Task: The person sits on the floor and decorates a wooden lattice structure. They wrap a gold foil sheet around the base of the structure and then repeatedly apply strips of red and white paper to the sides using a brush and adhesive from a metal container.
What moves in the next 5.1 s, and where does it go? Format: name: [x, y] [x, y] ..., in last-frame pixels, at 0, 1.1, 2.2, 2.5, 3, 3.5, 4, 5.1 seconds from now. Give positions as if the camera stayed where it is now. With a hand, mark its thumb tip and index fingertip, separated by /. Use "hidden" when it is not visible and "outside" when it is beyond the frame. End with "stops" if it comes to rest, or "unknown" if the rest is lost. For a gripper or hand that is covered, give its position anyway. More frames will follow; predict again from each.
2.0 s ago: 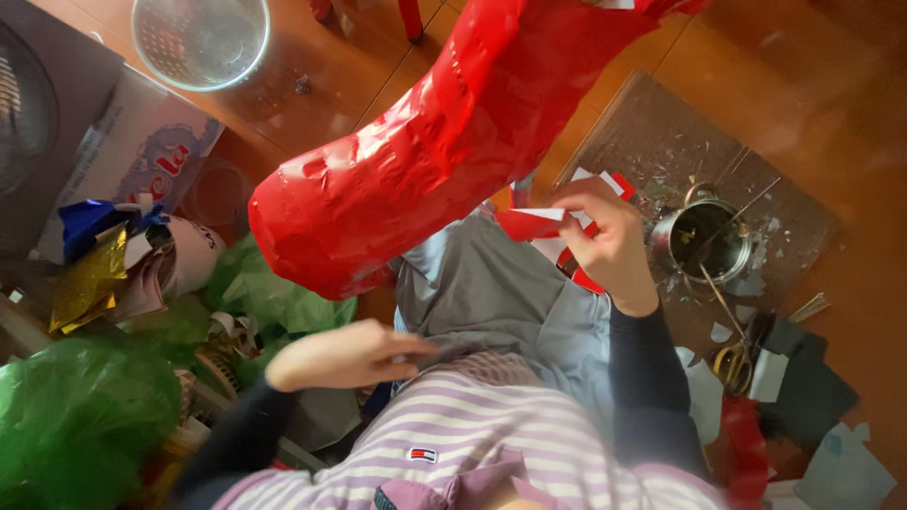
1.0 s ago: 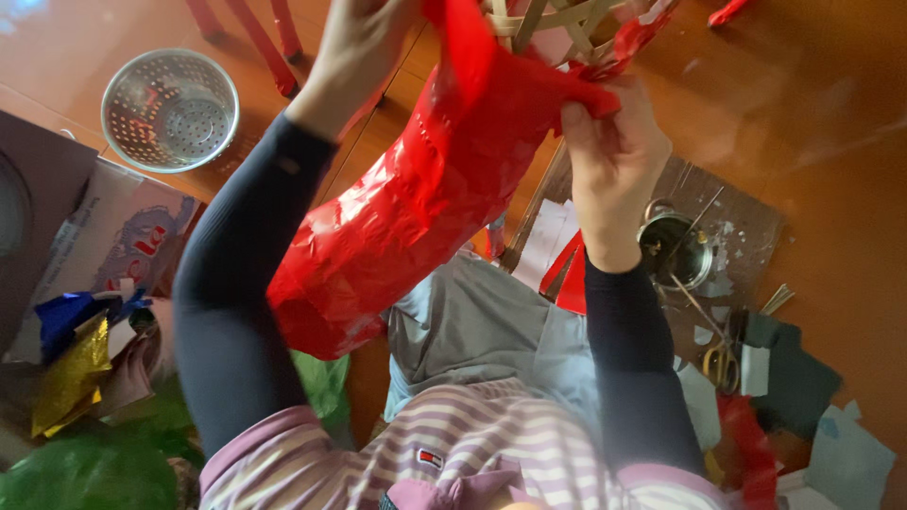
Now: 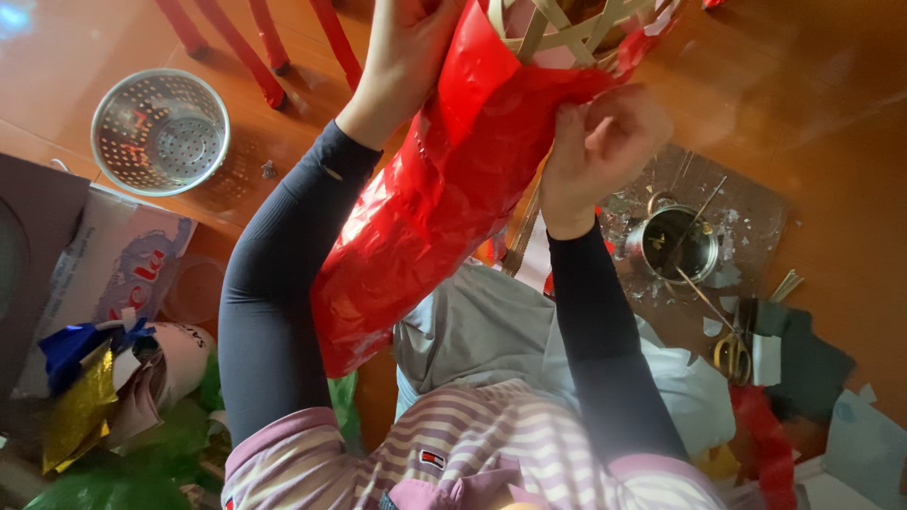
red paper strip with white back: [581, 274] [581, 274] [581, 274] [596, 268] [527, 234] [528, 229] [528, 237] [527, 245]
thin wooden glue brush: [704, 297] [704, 297] [704, 297] [704, 297] [682, 256] [578, 243] [541, 258] [572, 242]
left hand: outside [388, 137]/[393, 120] [543, 301]/[547, 294] [543, 299]/[558, 269] [513, 277]/[521, 270] [520, 254]/[524, 253] [518, 260]/[527, 250] [516, 262]/[526, 257]
right hand: [570, 104]/[597, 101] [547, 134]/[571, 92] [602, 288]/[620, 270] [599, 292]/[607, 269] [686, 275]/[696, 255] [599, 287]/[594, 274] [560, 294]/[557, 277] [573, 286]/[573, 270]

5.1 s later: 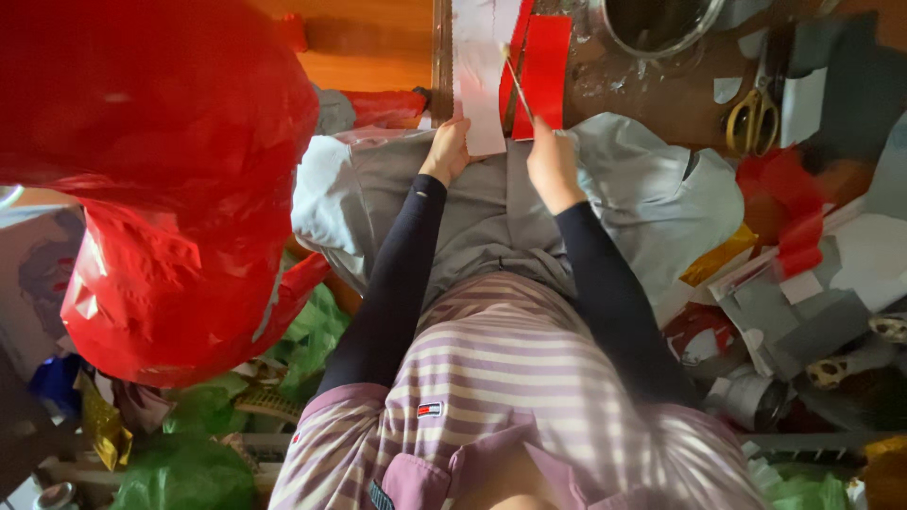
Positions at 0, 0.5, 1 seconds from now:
red paper strip with white back: [479, 92] [503, 97] [461, 90]
thin wooden glue brush: [519, 88] [729, 61] [729, 61]
left hand: [468, 126]/[480, 114] [484, 110]/[505, 106] [465, 161]/[468, 151]
right hand: [541, 136]/[536, 116] [547, 144]/[528, 128] [505, 164]/[501, 148]

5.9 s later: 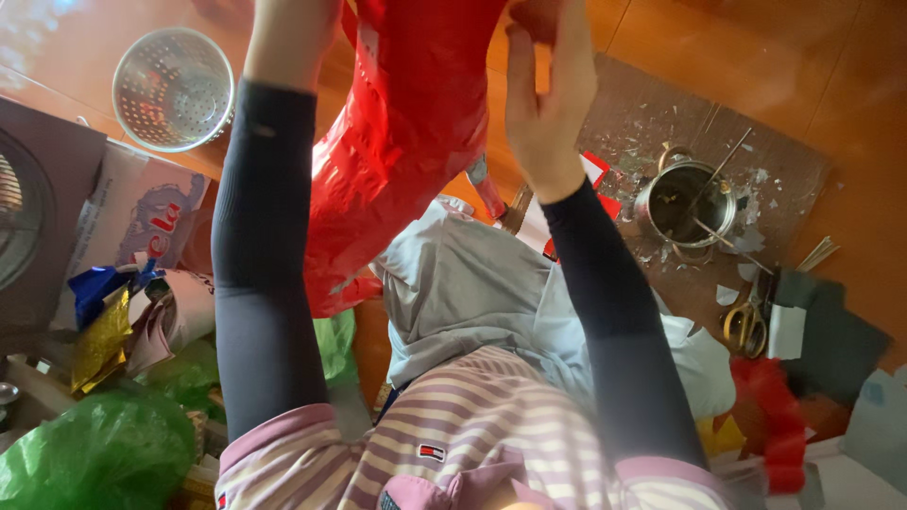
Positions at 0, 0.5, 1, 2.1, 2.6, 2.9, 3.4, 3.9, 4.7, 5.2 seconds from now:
red paper strip with white back: [537, 221] [537, 221] [537, 221] [537, 221] [622, 170] [630, 179] [633, 187] [602, 169] [595, 178] [596, 184]
thin wooden glue brush: [731, 245] [731, 245] [731, 245] [731, 245] [731, 245] [715, 240] [659, 219] [580, 203] [544, 275] [544, 285]
right hand: [513, 40]/outside [469, 81]/[494, 19] [575, 161]/[577, 140] [561, 245]/[564, 231] [642, 253]/[649, 241] [719, 273]/[723, 243] [637, 261]/[638, 249] [586, 244]/[586, 227] [560, 323]/[556, 308] [561, 332]/[558, 317]

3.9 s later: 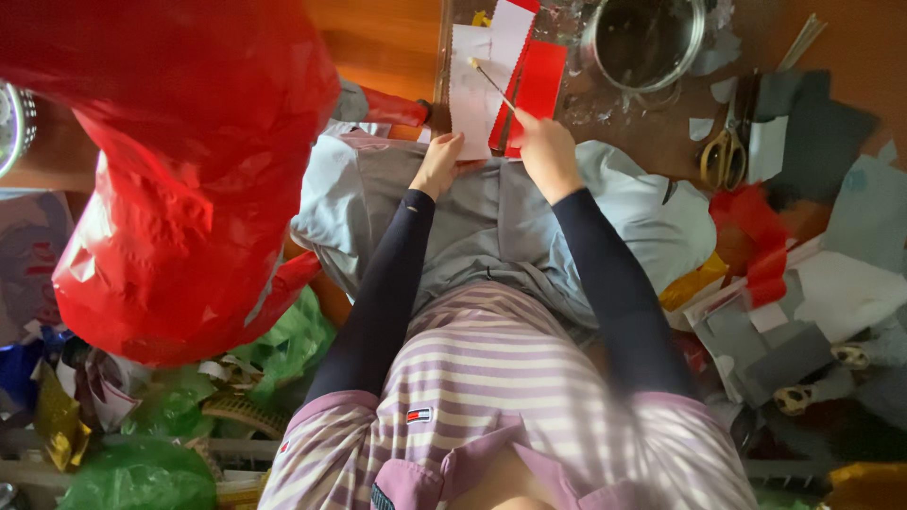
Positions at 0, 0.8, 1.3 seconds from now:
red paper strip with white back: [471, 92] [475, 111] [478, 110]
thin wooden glue brush: [497, 88] [483, 190] [488, 198]
right hand: [521, 133]/[516, 112] [516, 233]/[509, 218] [521, 240]/[515, 225]

